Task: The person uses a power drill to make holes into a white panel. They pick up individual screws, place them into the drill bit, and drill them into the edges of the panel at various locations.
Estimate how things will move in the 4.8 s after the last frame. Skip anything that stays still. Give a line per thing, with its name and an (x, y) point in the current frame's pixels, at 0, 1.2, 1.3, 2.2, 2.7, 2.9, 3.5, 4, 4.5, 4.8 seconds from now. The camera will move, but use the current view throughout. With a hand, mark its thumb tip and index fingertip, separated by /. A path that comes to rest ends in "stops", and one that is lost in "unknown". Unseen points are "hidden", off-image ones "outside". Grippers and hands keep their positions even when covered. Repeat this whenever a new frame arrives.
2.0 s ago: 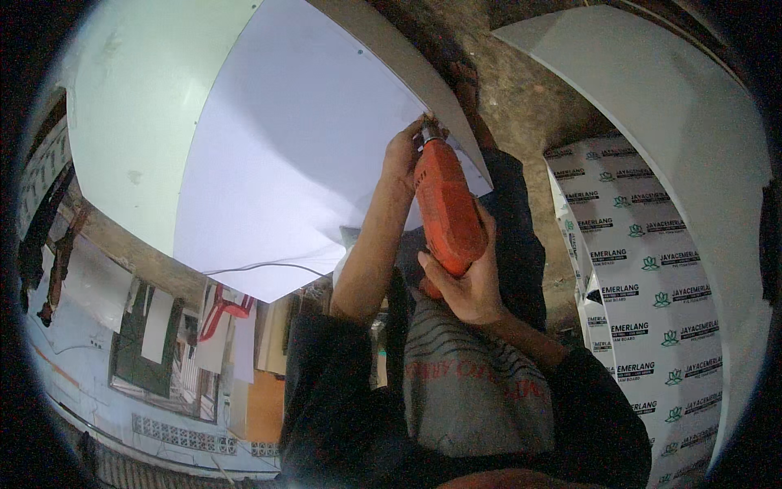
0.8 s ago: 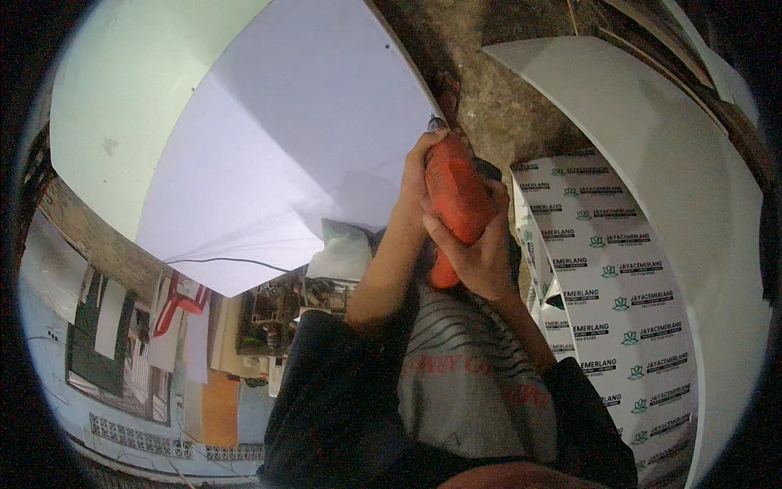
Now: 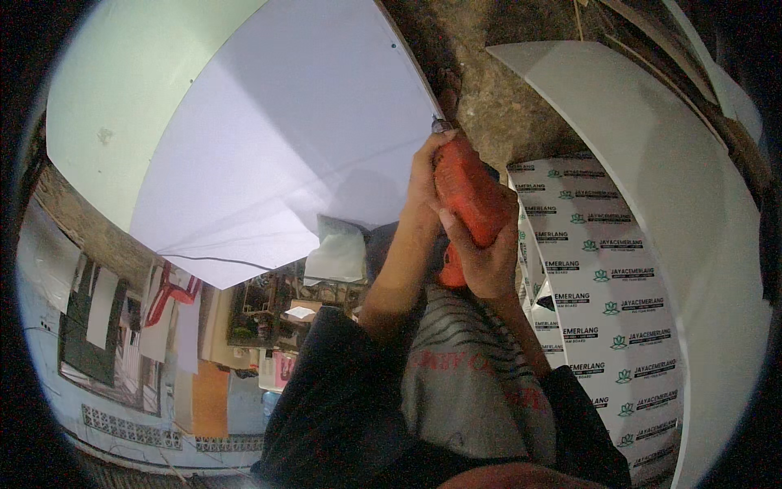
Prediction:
orange corded power drill: (468, 192) (466, 188) (466, 188) (516, 230) (562, 483) outside (684, 432) hidden outside (407, 485)
left hand: (446, 131)/(458, 138) (442, 130)/(460, 138) (442, 130)/(459, 137) (337, 288)/(334, 276) (346, 227)/(344, 221) (346, 218)/(343, 212) (340, 229)/(338, 227) (314, 368)/(302, 361) outside outside
right hand: (443, 217)/(483, 183) (435, 216)/(475, 177) (436, 216)/(475, 177) (535, 263)/(524, 222) (548, 466)/(565, 461) (530, 483)/outside (667, 416)/(691, 399) outside outside outside

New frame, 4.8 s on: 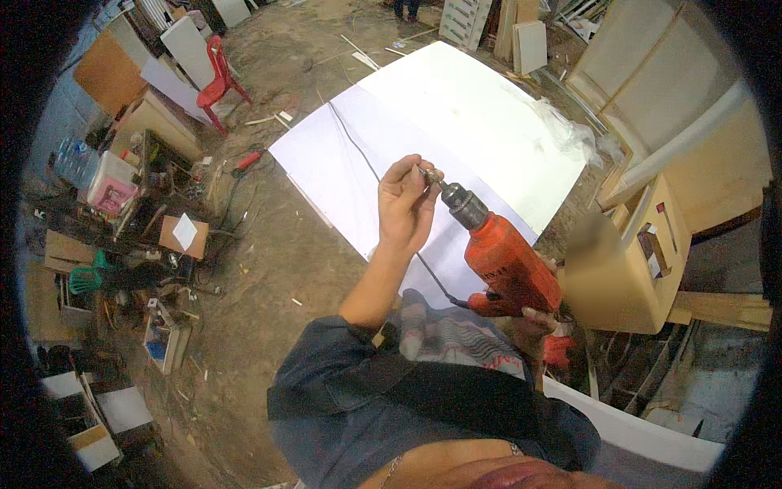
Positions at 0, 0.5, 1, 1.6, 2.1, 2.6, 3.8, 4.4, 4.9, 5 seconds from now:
orange corded power drill: (508, 264) (510, 259) (537, 250) (547, 261) (547, 263) (548, 259) (555, 257) (562, 250) stops
small metal screw: (424, 172) (441, 165) (500, 191) (522, 249) (525, 255) (523, 254) (535, 238) stops
left hand: (413, 176)/(414, 157) (436, 163)/(437, 147) (502, 185)/(507, 188) (524, 246)/(527, 250) (524, 250)/(529, 256) (522, 250)/(528, 253) (545, 240)/(551, 248) (551, 238)/(556, 243) stops
right hand: (532, 304)/(532, 252) (522, 304)/(526, 257) (540, 271)/(548, 256) (548, 264)/(553, 268) (548, 268)/(554, 271) (549, 261)/(554, 266) (559, 247)/(564, 255) (567, 238)/(569, 246) stops

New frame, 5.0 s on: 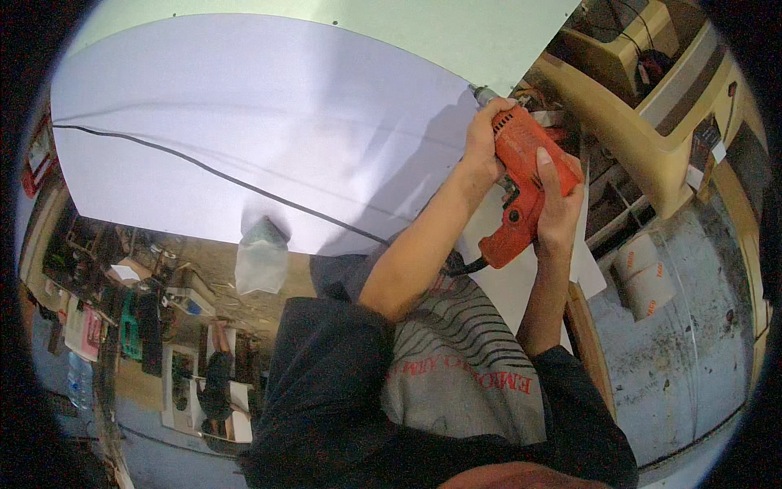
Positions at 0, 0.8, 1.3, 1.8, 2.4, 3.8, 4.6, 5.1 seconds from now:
orange corded power drill: (532, 154) (554, 246) (524, 389) (449, 452) (350, 412) (231, 412) (202, 147) (238, 61)
small metal screw: hidden hidden hidden hidden (173, 296) (138, 413) (251, 34) (287, 10)
left hand: (506, 100)/(520, 108) (282, 308)/(279, 301) (282, 261)/(275, 251) (249, 206)/(253, 202) (159, 305)/(158, 292) (131, 409)/(135, 395) (257, 28)/(277, 26) (294, 9)/(311, 4)
right hand: (543, 155)/(544, 150) (577, 287)/(567, 251) (521, 426)/(544, 385) (440, 461)/(463, 441) (370, 427)/(390, 411) (253, 431)/(259, 412) (197, 164)/(235, 146) (229, 52)/(268, 57)

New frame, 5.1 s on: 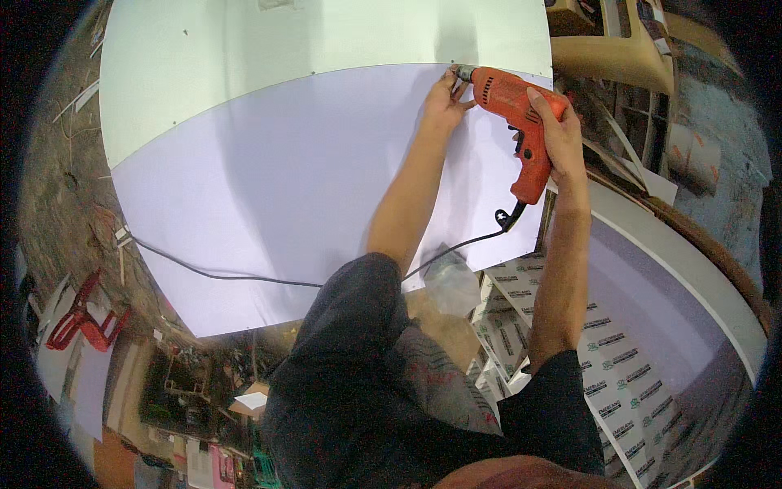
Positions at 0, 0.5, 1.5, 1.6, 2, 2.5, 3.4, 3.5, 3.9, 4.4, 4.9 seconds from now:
orange corded power drill: (518, 103) (513, 98) (512, 97) (511, 95) (502, 89) (510, 76) (507, 76) (507, 73) (504, 74) stops
left hand: (448, 70)/(458, 65) (449, 73)/(455, 64) (450, 73)/(457, 67) (451, 73)/(456, 66) (449, 76)/(455, 68) (467, 50)/(478, 53) (466, 51)/(475, 55) (465, 50)/(475, 53) (460, 51)/(473, 54) (455, 51)/(471, 50) (454, 48)/(476, 48)
right hand: (532, 93)/(536, 100) (530, 88)/(533, 93) (529, 89)/(531, 95) (527, 89)/(530, 95) (514, 79)/(527, 87) (507, 63)/(523, 71) (502, 59)/(524, 62) (501, 57)/(521, 60) (499, 60)/(512, 64) (494, 56)/(513, 54) (495, 58)/(517, 54)

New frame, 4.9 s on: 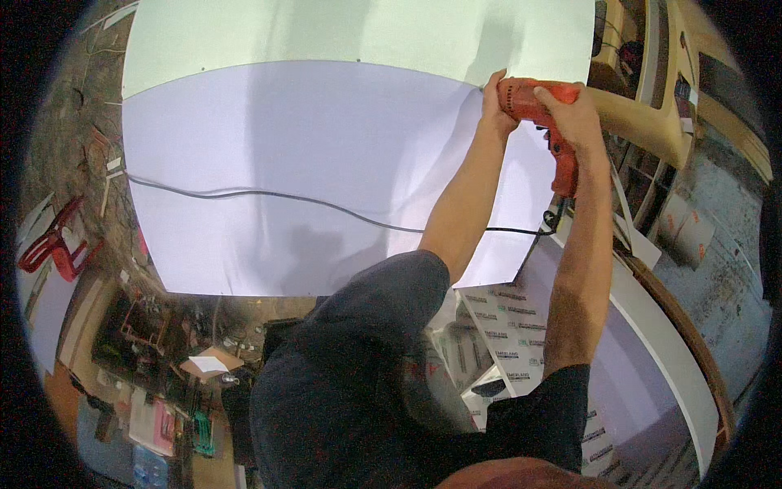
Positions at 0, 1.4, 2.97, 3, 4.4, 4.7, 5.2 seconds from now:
orange corded power drill: (538, 101) (476, 379) (398, 425) (401, 424) (421, 434) stops
left hand: (499, 69)/(520, 75) (430, 263)/(429, 257) (425, 257)/(425, 250) (428, 258)/(428, 252) (426, 267)/(435, 266) (425, 262)/(431, 258) (455, 292)/(460, 279)
right hand: (538, 90)/(557, 92) (476, 404)/(480, 378) (394, 452)/(408, 429) (394, 451)/(408, 428) (416, 459)/(424, 436) stops

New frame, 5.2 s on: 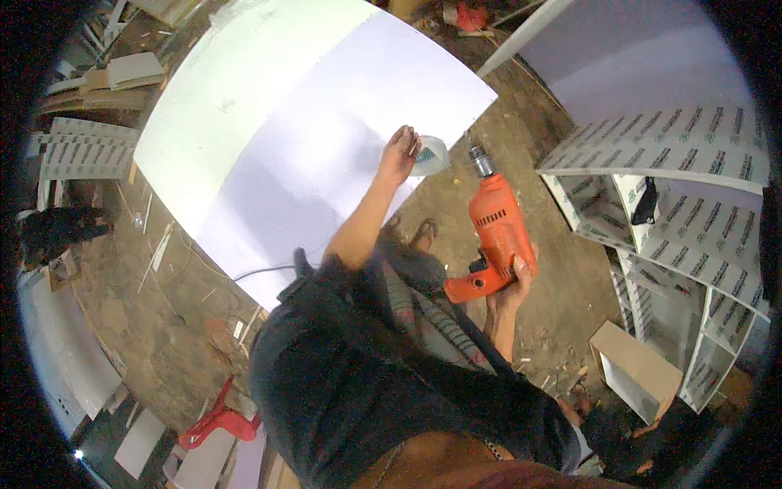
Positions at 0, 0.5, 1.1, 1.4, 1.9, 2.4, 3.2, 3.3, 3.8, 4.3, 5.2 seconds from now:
orange corded power drill: (499, 230) (462, 209) (438, 198) (439, 200) (454, 202) (526, 238) (532, 247) (528, 243) (516, 229) (495, 217) (480, 208)
small metal screw: (412, 147) (352, 116) (320, 121) (312, 125) (333, 113) hidden hidden hidden hidden hidden hidden
small metal screw: hidden hidden hidden hidden hidden hidden hidden hidden (410, 139) (409, 112) (367, 132)
left hand: (408, 132)/(409, 127) (343, 119)/(348, 109) (314, 128)/(316, 112) (304, 135)/(309, 115) (333, 130)/(336, 112) (419, 160)/(423, 156) (422, 153)/(419, 151) (422, 154)/(418, 150) (422, 137)/(420, 135) (407, 109)/(413, 106) (367, 135)/(371, 124)
right hand: (519, 259)/(520, 237) (490, 245)/(497, 205) (469, 235)/(475, 193) (475, 233)/(474, 190) (495, 231)/(487, 191) (541, 270)/(542, 244) (539, 280)/(545, 257) (538, 277)/(543, 255) (533, 264)/(537, 241) (520, 262)/(526, 217) (514, 240)/(509, 195)

